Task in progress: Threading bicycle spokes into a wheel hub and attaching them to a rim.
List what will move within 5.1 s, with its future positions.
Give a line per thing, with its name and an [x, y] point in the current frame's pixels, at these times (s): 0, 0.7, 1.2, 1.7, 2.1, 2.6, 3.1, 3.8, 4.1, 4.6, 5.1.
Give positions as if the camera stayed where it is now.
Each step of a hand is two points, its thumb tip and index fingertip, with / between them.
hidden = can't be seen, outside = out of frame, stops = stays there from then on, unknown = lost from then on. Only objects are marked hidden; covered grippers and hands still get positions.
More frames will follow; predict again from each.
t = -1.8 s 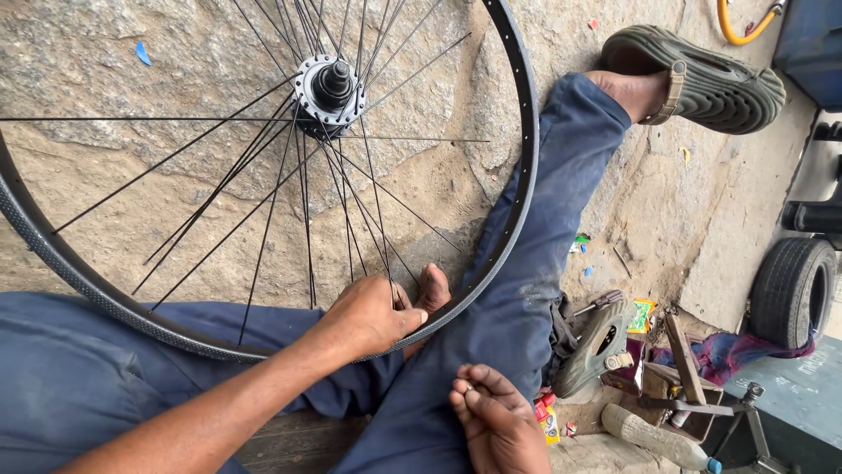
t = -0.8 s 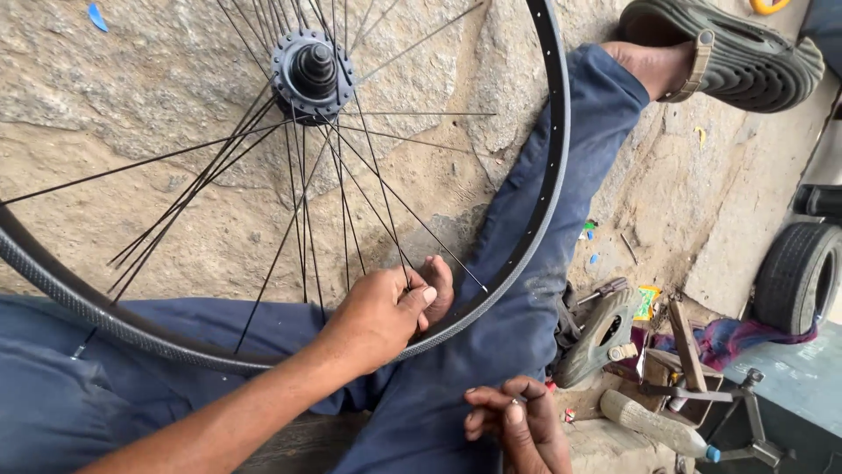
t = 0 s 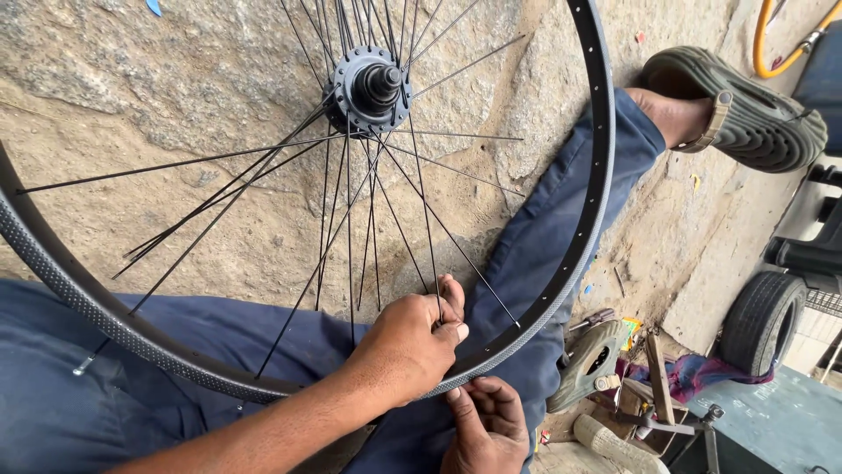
black spoked bicycle wheel: [367, 95] [371, 92] [364, 91] [369, 90] [371, 89] [384, 88] [435, 165] [436, 190] [439, 142] [436, 143] [406, 72]
small silver spoke nipple: [483, 399] [452, 370] hidden hidden hidden hidden hidden hidden hidden hidden hidden
left hand: [463, 332]/[450, 348] [464, 334]/[453, 352] [463, 362]/[443, 349] [458, 369]/[452, 285] [457, 364]/[445, 317] [464, 394]/[431, 373] outside/[179, 448] outside/[22, 223] outside/[38, 180] [260, 290]/[226, 219] [387, 204]/[394, 193]
right hand: [456, 390]/[475, 382] [451, 379]/[469, 371] [455, 380]/[460, 365] [446, 382]/[452, 365] [443, 378]/[446, 365] [489, 382]/[512, 360] [340, 459]/[356, 449] outside/[335, 471] [299, 454]/[309, 433] [305, 442]/[317, 403] [456, 152]/[436, 132]

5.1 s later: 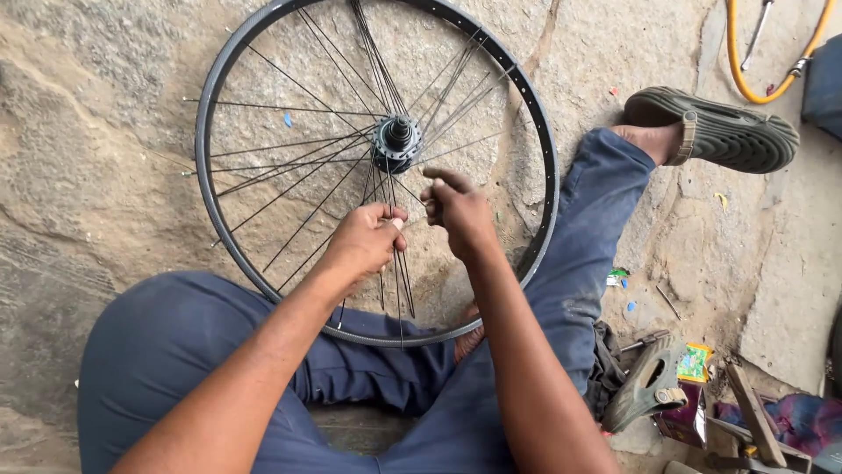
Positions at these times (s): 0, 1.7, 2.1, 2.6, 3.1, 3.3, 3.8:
black spoked bicycle wheel: [395, 145] [432, 249] [418, 261] [429, 249] [399, 166] [381, 161] [377, 156]
small silver spoke nipple: hidden hidden hidden hidden [587, 429] [512, 409] [491, 376]
left hand: [399, 223]/[404, 220] [413, 259]/[415, 258] [398, 268]/[389, 272] [420, 278]/[413, 281] [438, 310]/[439, 317] [447, 326]/[452, 334] [462, 318]/[461, 331]

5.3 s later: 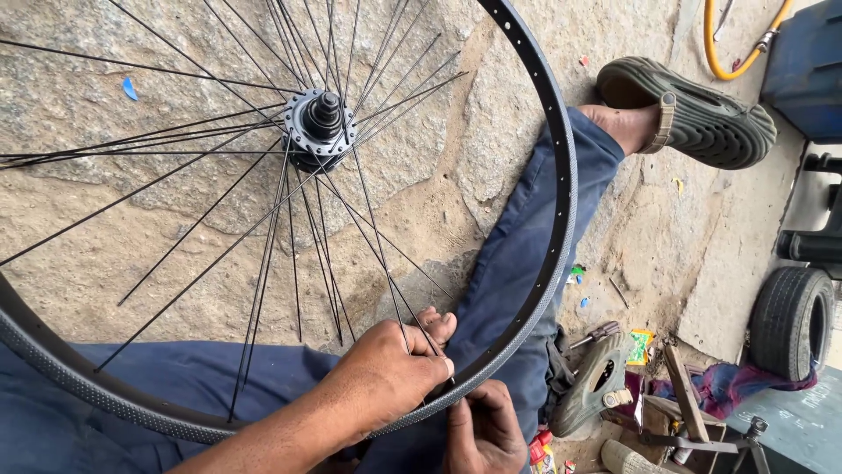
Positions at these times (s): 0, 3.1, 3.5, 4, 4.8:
black spoked bicycle wheel: [318, 132] [320, 166] [313, 156] [321, 162] [304, 157]
left hand: [445, 367]/[442, 384] [417, 348]/[408, 346] [409, 355]/[397, 349] [422, 334]/[407, 330] [430, 329]/[420, 335]

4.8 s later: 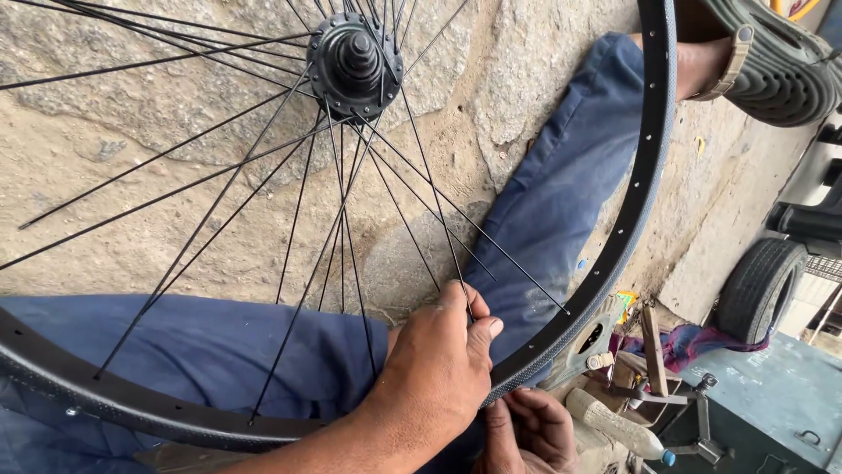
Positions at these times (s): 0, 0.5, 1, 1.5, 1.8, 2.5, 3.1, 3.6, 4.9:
black spoked bicycle wheel: [353, 74] [355, 78] [349, 73] [365, 75] [371, 67] [457, 88] [457, 132] [450, 160] [495, 145]
left hand: [497, 321]/[481, 325] [493, 326]/[477, 325] [490, 351]/[475, 319] [473, 360]/[456, 318] [448, 364]/[438, 329] [346, 436]/[332, 410] [295, 472]/[305, 407] outside/[306, 466] outside
right hand: [498, 397]/[524, 395] [496, 396]/[518, 388] [480, 387]/[495, 375] [463, 391]/[489, 361] [476, 398]/[508, 365] [467, 405]/[481, 388] [419, 431]/[426, 423] [428, 450]/[431, 435] outside/[349, 465]

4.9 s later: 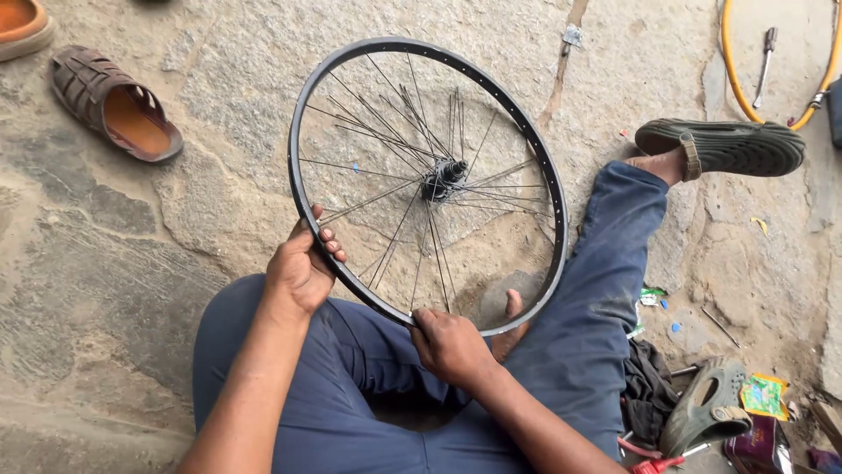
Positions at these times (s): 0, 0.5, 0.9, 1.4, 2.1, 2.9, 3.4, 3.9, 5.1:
black spoked bicycle wheel: [441, 180] [445, 175] [444, 176] [441, 178] [435, 181] [435, 180] [436, 184] [438, 185] [471, 285]
left hand: [310, 223]/[318, 211] [331, 262]/[338, 243] [336, 264]/[336, 243] [332, 264]/[335, 243] [340, 266]/[323, 257] [436, 264]/[435, 255] [431, 255]/[442, 257] [435, 259]/[443, 261] [448, 299]/[449, 307]
right hand: [409, 330]/[421, 329] [394, 316]/[405, 313] [384, 276]/[381, 258] [348, 267]/[347, 256] [400, 291]/[392, 288] [492, 177]/[484, 172] [453, 230]/[445, 232] [488, 175]/[487, 178] outside

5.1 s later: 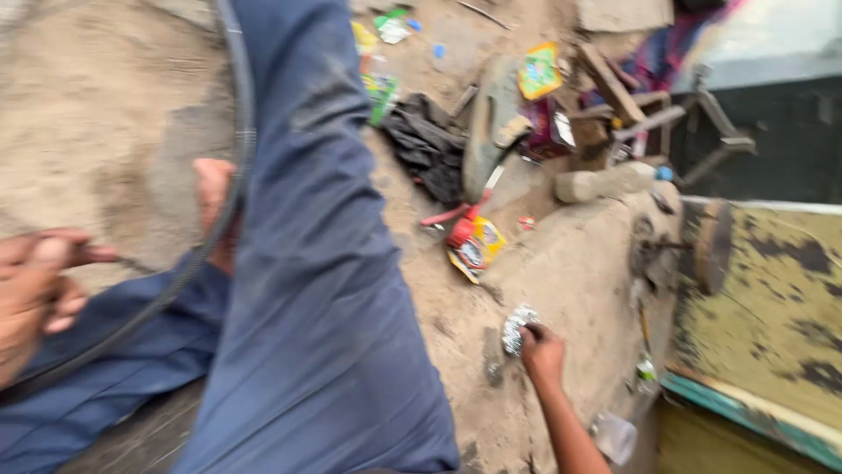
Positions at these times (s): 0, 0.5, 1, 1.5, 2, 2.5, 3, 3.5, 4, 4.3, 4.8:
black spoked bicycle wheel: [118, 184] outside outside outside outside outside outside [147, 178] [82, 156] outside outside
left hand: [87, 243]/[112, 240] [90, 254]/[127, 252] [133, 258]/[163, 258] [138, 252]/[165, 260] [135, 262]/[155, 274] [121, 263]/[143, 274] [169, 246]/[169, 271] [118, 278]/[128, 288] [176, 261]/[182, 270] [140, 260]/[136, 278] [146, 290]/[156, 307]

